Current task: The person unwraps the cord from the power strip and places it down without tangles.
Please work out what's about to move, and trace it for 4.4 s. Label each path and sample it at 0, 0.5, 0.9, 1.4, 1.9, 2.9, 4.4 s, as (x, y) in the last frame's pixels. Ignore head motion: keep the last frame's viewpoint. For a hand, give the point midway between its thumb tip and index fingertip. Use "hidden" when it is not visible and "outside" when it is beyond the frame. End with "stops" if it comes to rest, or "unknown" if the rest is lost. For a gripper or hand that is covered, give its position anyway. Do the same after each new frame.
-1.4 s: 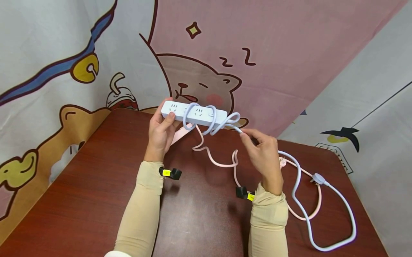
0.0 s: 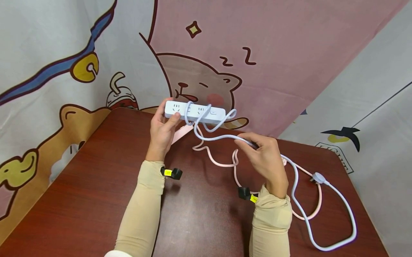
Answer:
white power strip with cord: (195, 113) (197, 117) (198, 121) (195, 124) (193, 116) (197, 112) (192, 109)
right hand: (241, 141) (255, 127) (263, 125) (263, 130) (253, 142) (227, 132) (234, 127)

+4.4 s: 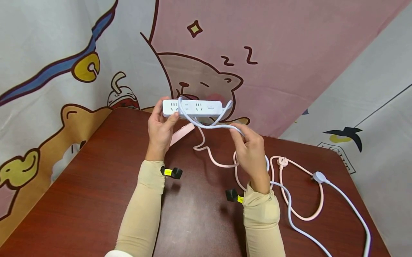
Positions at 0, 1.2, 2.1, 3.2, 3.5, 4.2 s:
white power strip with cord: (193, 109) (189, 116) (179, 106) (160, 115) (160, 122) (163, 134)
left hand: (179, 105) (171, 101) (160, 99) (152, 114) (155, 122) (158, 137)
right hand: (235, 127) (265, 124) (264, 135) (258, 149) stops

